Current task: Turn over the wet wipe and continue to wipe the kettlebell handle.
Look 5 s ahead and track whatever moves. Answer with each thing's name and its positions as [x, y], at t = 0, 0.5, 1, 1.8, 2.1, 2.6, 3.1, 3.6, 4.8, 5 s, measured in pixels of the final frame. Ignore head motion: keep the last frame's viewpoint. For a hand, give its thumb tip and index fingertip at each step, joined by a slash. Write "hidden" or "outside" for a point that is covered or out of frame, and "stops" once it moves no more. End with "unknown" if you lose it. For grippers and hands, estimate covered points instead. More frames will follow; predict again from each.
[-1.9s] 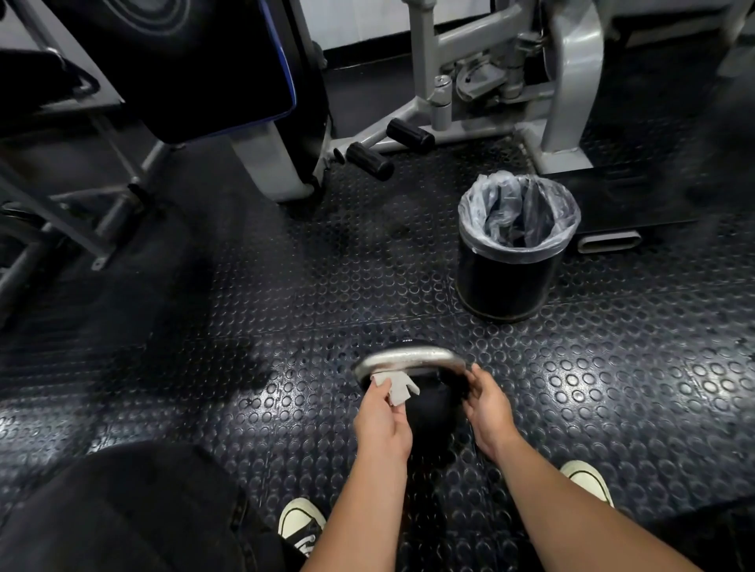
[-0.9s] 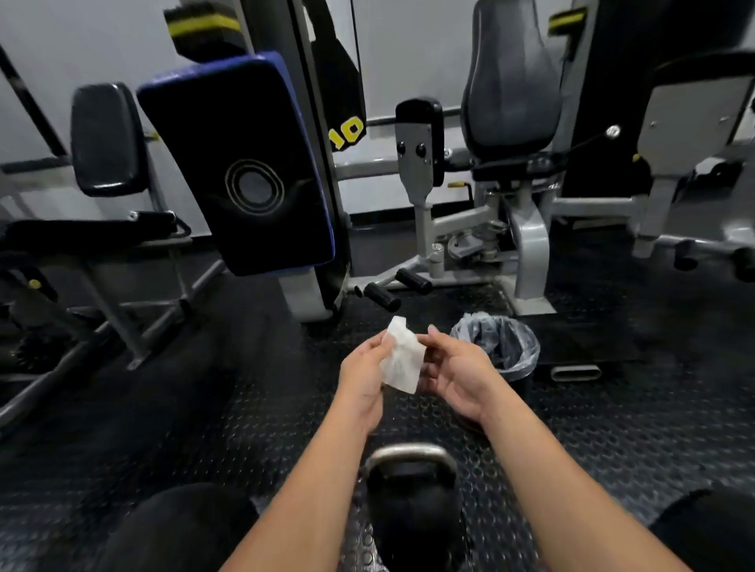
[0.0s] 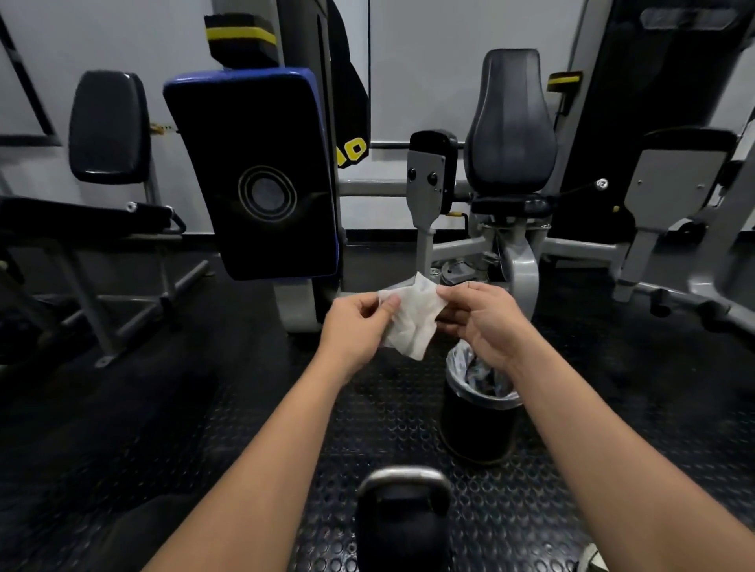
white wet wipe: [413, 315] [436, 309] [398, 301] [422, 304] [435, 333] [413, 322] [427, 322] [433, 322] [456, 307] [459, 351]
left hand: [396, 296]/[398, 311] [407, 275]/[416, 280] [395, 241]/[404, 254] [370, 275]/[374, 296] [391, 307]/[394, 327] [426, 309]/[415, 313] [414, 328]/[415, 309] [411, 294]/[420, 299] [418, 311]/[416, 309] [395, 338]/[398, 344]
right hand: [437, 292]/[443, 297] [470, 294]/[483, 302] [426, 336]/[418, 300] [469, 300]/[463, 301] [472, 317]/[469, 324] [436, 319]/[426, 319] [444, 332]/[438, 320] [454, 312]/[457, 314] [460, 306]/[456, 298] [458, 350]/[459, 346]

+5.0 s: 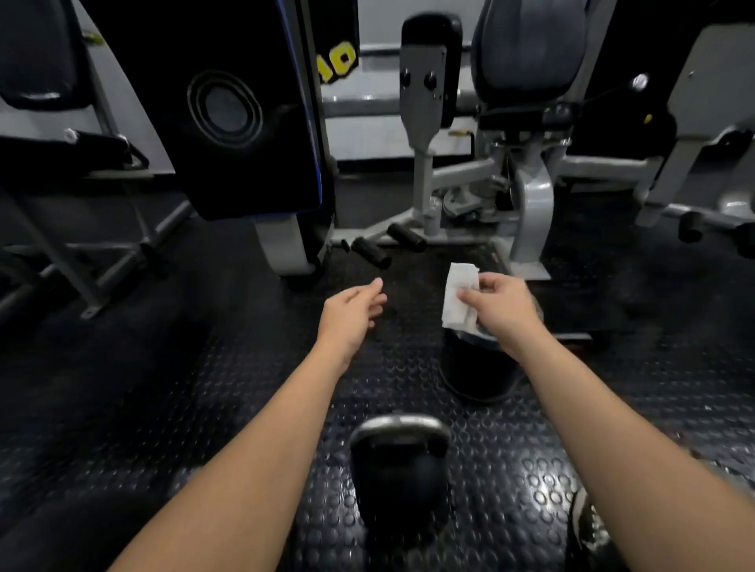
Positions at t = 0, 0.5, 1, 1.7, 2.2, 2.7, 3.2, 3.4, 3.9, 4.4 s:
white wet wipe: [459, 295] [463, 449] [446, 429] [449, 470] [444, 463] [441, 468] [430, 469] [432, 465] [428, 469] [426, 465]
left hand: [380, 282]/[385, 288] [340, 404]/[349, 416] [331, 438]/[350, 446] [331, 435]/[344, 444] [331, 434]/[346, 445] [341, 434]/[362, 441] stops
right hand: [458, 294]/[458, 289] [472, 452]/[474, 458] [461, 449]/[445, 449] [461, 471]/[448, 467] [458, 457]/[448, 455] [451, 469]/[442, 462] [447, 462]/[442, 457] [440, 469]/[431, 458] [444, 466]/[447, 455] [445, 464]/[447, 450]

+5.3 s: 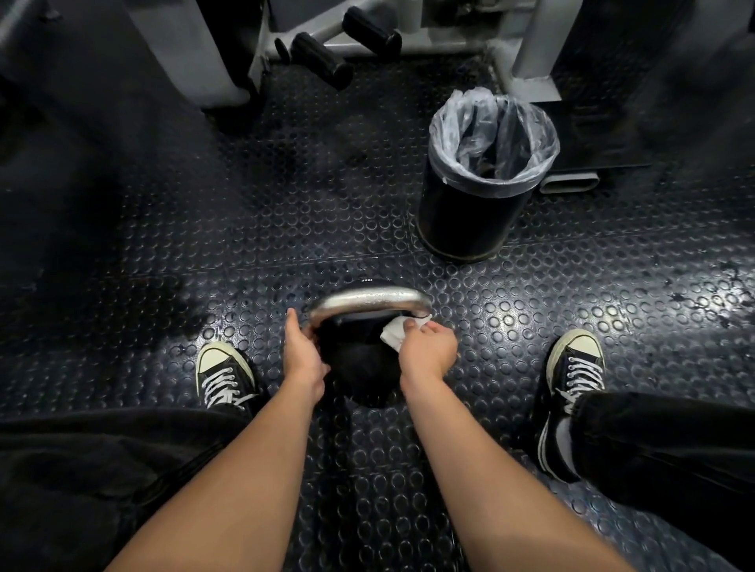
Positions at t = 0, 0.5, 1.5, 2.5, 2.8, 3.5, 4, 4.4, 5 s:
white wet wipe: [396, 331] [389, 321] [377, 319] [440, 327] [432, 284] [441, 301] [446, 305] [442, 307] [437, 321]
right hand: [408, 322]/[420, 322] [396, 324]/[403, 325] [392, 325]/[399, 319] [443, 324]/[453, 315] [443, 283]/[433, 253] [441, 284]/[407, 296] [450, 296]/[416, 299] [451, 301]/[413, 296] [445, 304]/[424, 293]

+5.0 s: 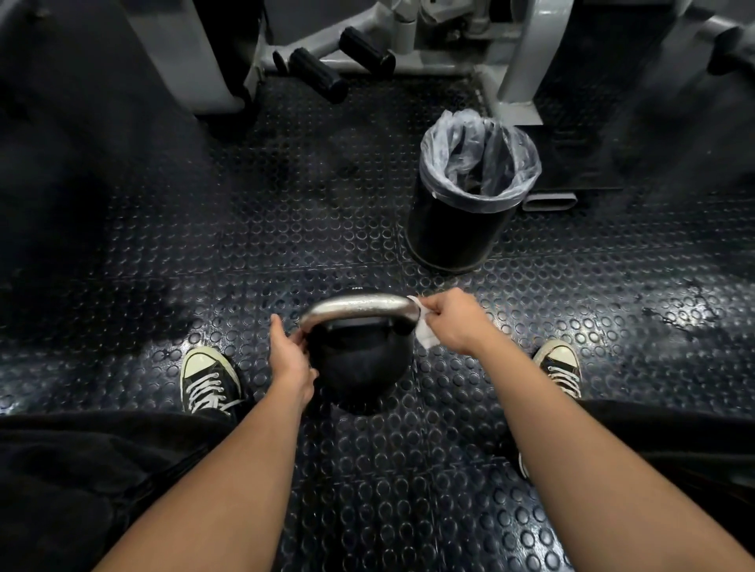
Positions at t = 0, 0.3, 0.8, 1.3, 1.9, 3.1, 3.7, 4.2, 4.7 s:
white wet wipe: [425, 329] [416, 330] [410, 334] [402, 337] [395, 333] [394, 330] [398, 331] [392, 333] [395, 337]
right hand: [433, 313]/[413, 301] [431, 321]/[421, 303] [428, 327]/[426, 303] [416, 335]/[419, 306] [415, 333]/[422, 304] [415, 328]/[407, 322] [407, 331]/[420, 327] [395, 339]/[403, 342] [395, 343]/[402, 338]

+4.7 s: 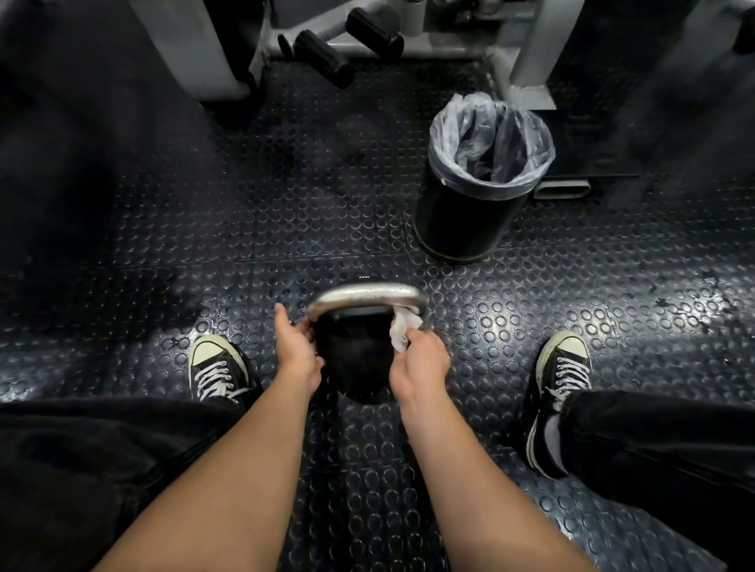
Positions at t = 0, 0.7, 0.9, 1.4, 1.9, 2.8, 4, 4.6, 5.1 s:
white wet wipe: [402, 327] [402, 323] [408, 326] [455, 314] [433, 288] [431, 296] [429, 314] [421, 321] [414, 325]
right hand: [402, 333]/[409, 328] [400, 329]/[405, 315] [403, 334]/[406, 322] [458, 326]/[466, 310] [430, 276]/[411, 281] [421, 279]/[406, 283] [444, 305]/[426, 284] [433, 306]/[420, 287] [427, 317]/[423, 287]

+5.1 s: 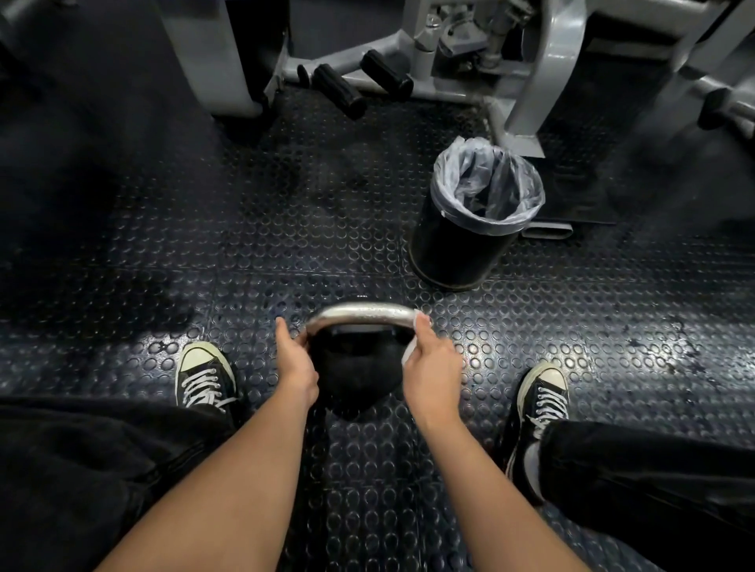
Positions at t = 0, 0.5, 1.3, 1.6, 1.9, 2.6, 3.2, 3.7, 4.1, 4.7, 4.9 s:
white wet wipe: [410, 346] [397, 354] [405, 341] [400, 346] [397, 346] [398, 348] [392, 344] [390, 343] [389, 342] [396, 342] [406, 347]
right hand: [423, 339]/[421, 310] [412, 348]/[417, 318] [418, 330]/[417, 326] [416, 332]/[416, 330] [416, 335]/[415, 336] [400, 344]/[407, 342] [395, 343]/[396, 340] [394, 344]/[395, 342] [393, 344]/[390, 343] [390, 345]/[404, 344] [396, 356]/[406, 341]

